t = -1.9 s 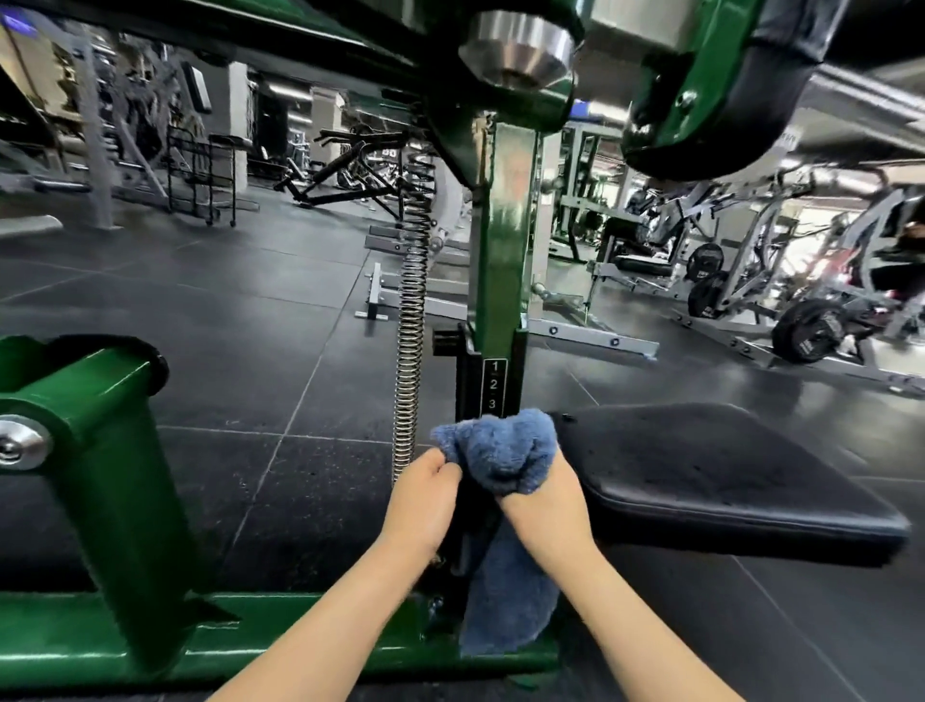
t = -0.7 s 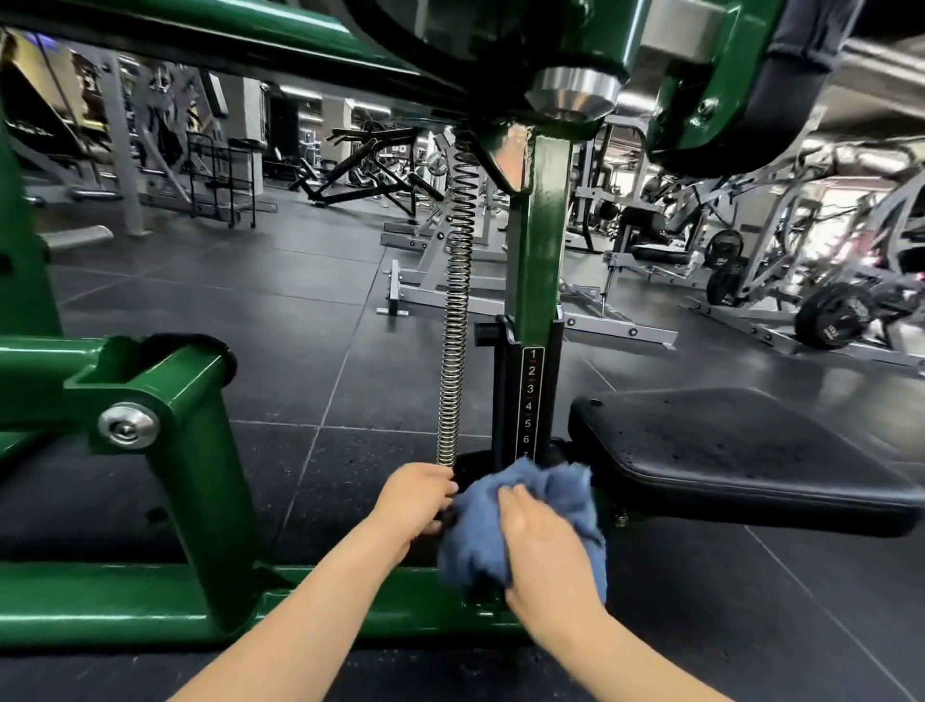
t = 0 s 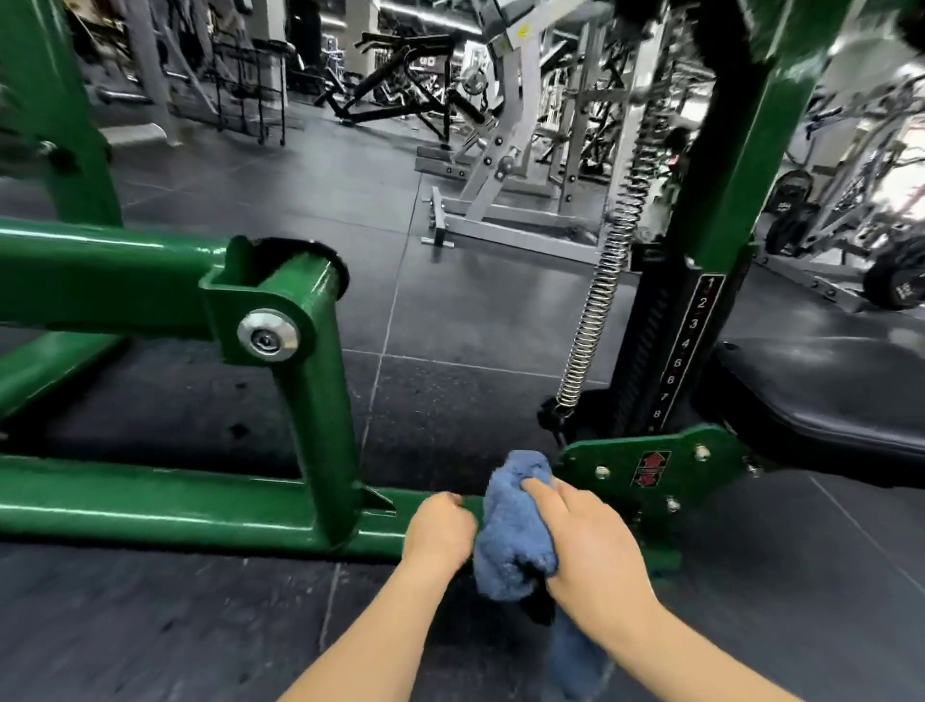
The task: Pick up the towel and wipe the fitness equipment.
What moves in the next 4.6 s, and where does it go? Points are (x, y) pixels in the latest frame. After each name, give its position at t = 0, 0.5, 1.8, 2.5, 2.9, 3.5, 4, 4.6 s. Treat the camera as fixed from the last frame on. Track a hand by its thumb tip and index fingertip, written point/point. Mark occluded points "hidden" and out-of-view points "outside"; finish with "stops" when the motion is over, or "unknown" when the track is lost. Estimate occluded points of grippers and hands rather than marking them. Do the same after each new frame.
blue towel: (517, 543) (511, 554) (334, 404) (315, 409) (331, 474) (255, 337) (30, 275) (6, 320)
left hand: (460, 518)/(474, 520) (401, 557)/(382, 506) (275, 452)/(278, 429) (257, 434)/(281, 439) (255, 428)/(283, 438) (218, 383)/(246, 382) (25, 386)/(67, 379) outside
right hand: (558, 584)/(535, 506) (525, 527)/(528, 498) (345, 417)/(328, 341) (334, 414)/(299, 344) (338, 467)/(317, 437) (274, 398)/(265, 309) (66, 250)/(32, 151) outside

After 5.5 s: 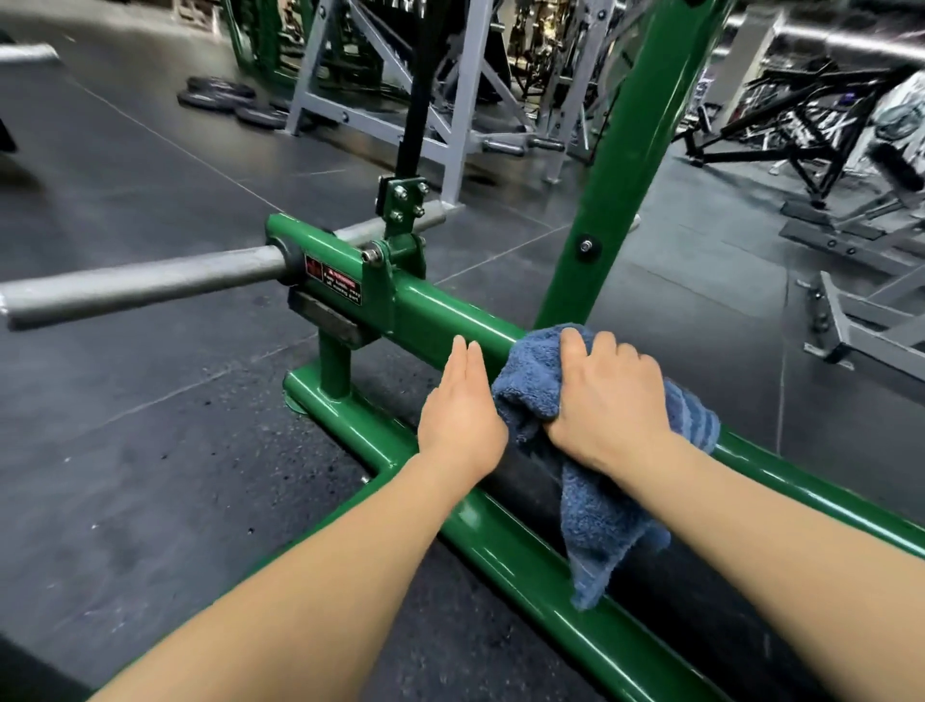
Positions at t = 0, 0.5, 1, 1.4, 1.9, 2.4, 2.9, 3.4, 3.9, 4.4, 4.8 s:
blue towel: (571, 449) (456, 381) (444, 372) (619, 453) (809, 540) (801, 665) (714, 683) (626, 660) (652, 680) (617, 646) (487, 534)
left hand: (479, 407)/(466, 335) (388, 362)/(386, 321) (397, 368)/(394, 316) (576, 488)/(564, 475) (761, 645)/(740, 609) outside/(688, 633) (600, 684)/(589, 629) (546, 631)/(545, 565) (565, 632)/(570, 564) (502, 627)/(519, 558) (430, 577)/(440, 516)
right hand: (559, 405)/(571, 324) (437, 339)/(448, 273) (433, 345)/(429, 276) (620, 521)/(601, 414) (823, 632)/(785, 524) outside/(785, 627) outside/(728, 661) (603, 645)/(622, 585) (658, 671)/(662, 630) (608, 636)/(633, 592) (468, 525)/(494, 480)

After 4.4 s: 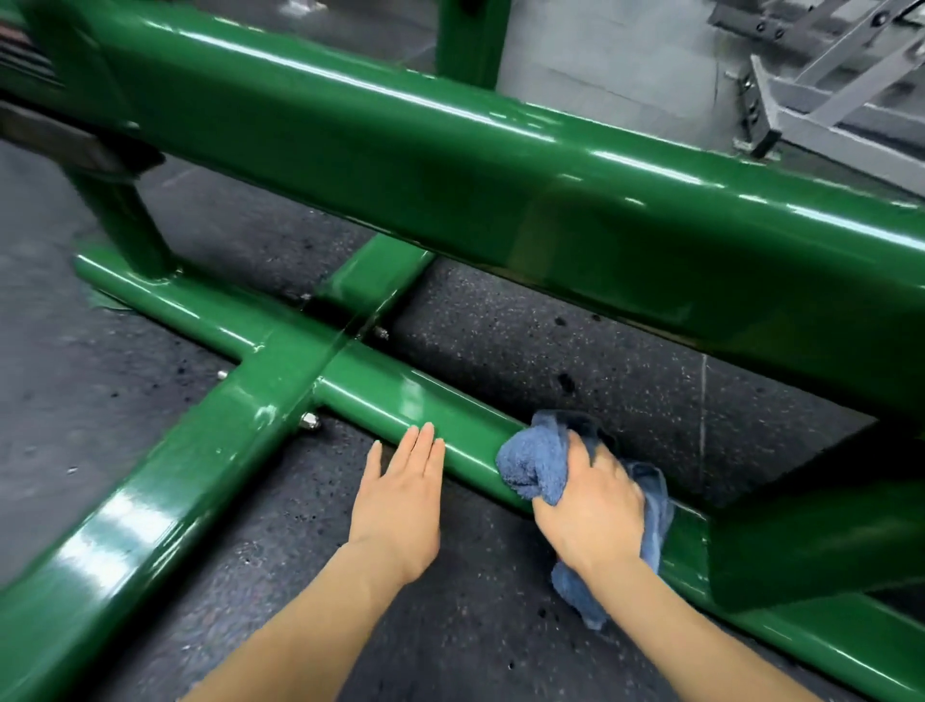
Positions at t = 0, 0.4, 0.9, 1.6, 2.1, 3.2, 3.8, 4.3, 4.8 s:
blue towel: (556, 485) (396, 405) (405, 429) (402, 442) (588, 537) (324, 390) (301, 398) (279, 350) (244, 341)
left hand: (424, 500)/(435, 422) (326, 470)/(327, 398) (297, 480)/(299, 405) (300, 492)/(287, 420) (418, 499)/(427, 425) (257, 435)/(201, 381) (258, 442)/(209, 380) (253, 448)/(195, 373) (242, 454)/(197, 387)
right hand: (546, 478)/(570, 427) (369, 399)/(395, 342) (412, 456)/(409, 402) (391, 480)/(377, 407) (578, 588)/(578, 499) (292, 365)/(287, 324) (256, 402)/(245, 358) (213, 317)/(212, 288) (171, 307)/(187, 280)

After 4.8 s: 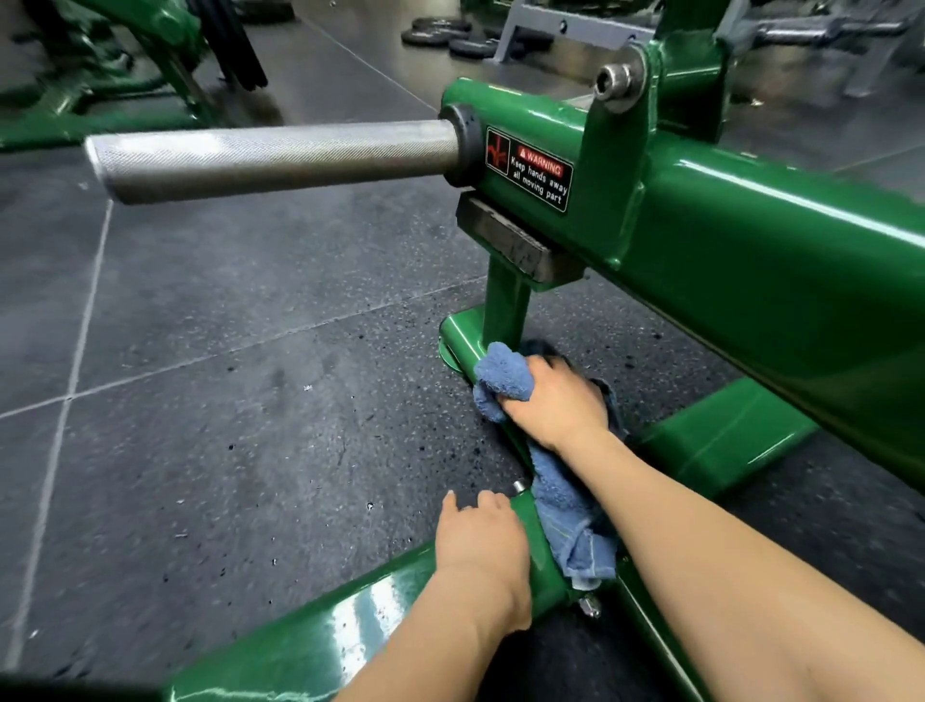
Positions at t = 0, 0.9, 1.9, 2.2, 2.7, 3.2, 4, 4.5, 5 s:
blue towel: (549, 456) (651, 537) (481, 597) (456, 606) (423, 617) (497, 585) (380, 670) (419, 636) (337, 691)
left hand: (508, 596)/(495, 488) (526, 599)/(492, 475) outside/(323, 556) outside/(330, 592) outside/(343, 591) outside/(345, 554) outside/(250, 634) outside/(228, 623) outside/(254, 699)
right hand: (506, 397)/(526, 373) (593, 439)/(612, 421) (389, 547)/(430, 504) (428, 646)/(423, 553) (384, 678)/(428, 568) (447, 614)/(499, 534) (292, 615)/(331, 553) (352, 584)/(378, 535) (290, 700)/(295, 638)

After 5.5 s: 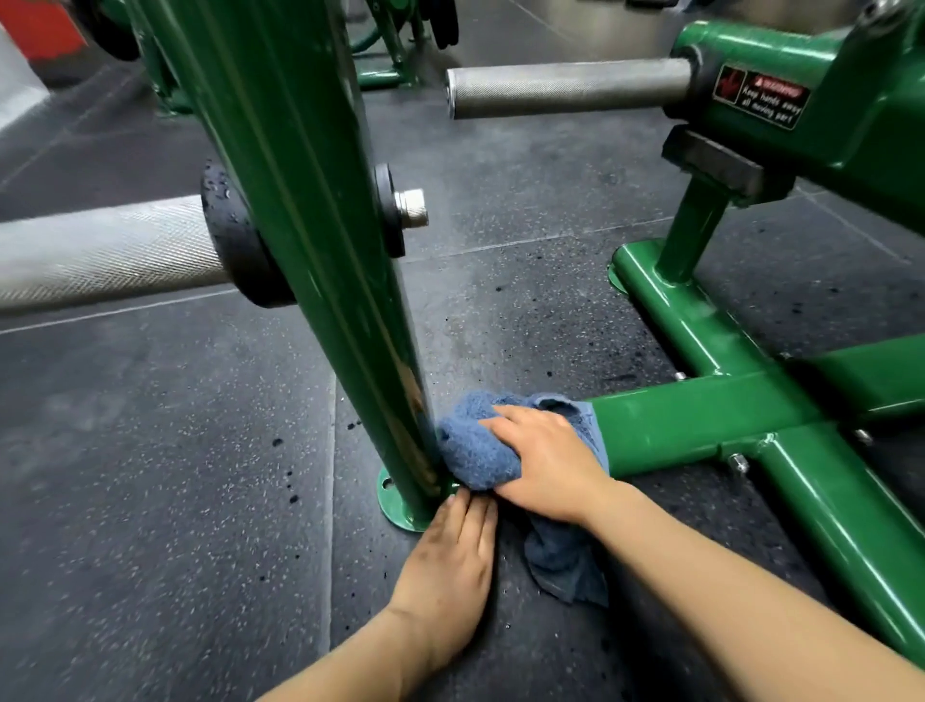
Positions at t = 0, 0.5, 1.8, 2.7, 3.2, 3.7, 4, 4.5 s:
blue towel: (520, 470) (569, 458) (551, 471) (459, 515) (462, 396) (480, 356) (456, 231) (426, 389)
left hand: (475, 573)/(471, 546) (452, 549)/(484, 499) (458, 561)/(465, 487) (397, 514)/(427, 441) (381, 436)/(419, 328) (397, 424)/(429, 294) (352, 456)/(396, 396) (357, 413)/(366, 346)
right hand: (491, 480)/(475, 430) (540, 457)/(535, 411) (511, 473)/(509, 428) (439, 456)/(434, 430) (420, 348)/(418, 296) (437, 280)/(454, 183) (423, 206)/(407, 100) (371, 390)/(417, 275)

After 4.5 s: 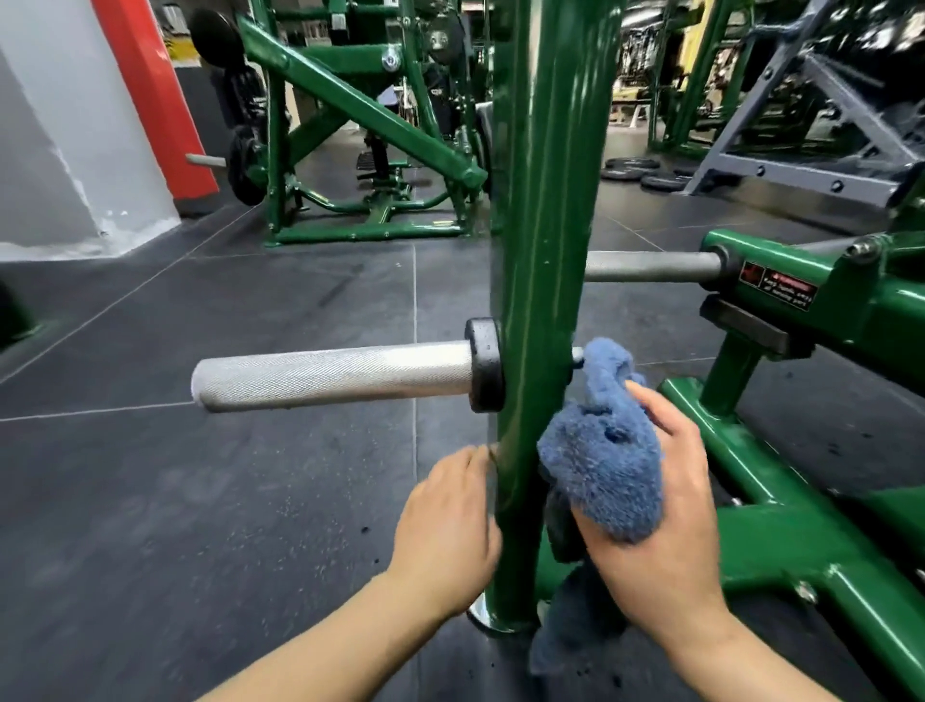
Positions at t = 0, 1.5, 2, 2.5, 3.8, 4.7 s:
blue towel: (600, 478) (443, 501) (495, 597) (487, 558) (479, 568) (535, 343)
left hand: (491, 502)/(497, 448) (430, 420)/(439, 428) (475, 462)/(481, 495) (475, 454)/(478, 469) (468, 419)/(486, 448) (431, 385)/(462, 354)
right hand: (566, 475)/(588, 404) (405, 514)/(437, 476) (533, 490)/(553, 407) (493, 465)/(547, 404) (503, 479)/(556, 428) (480, 367)/(596, 277)

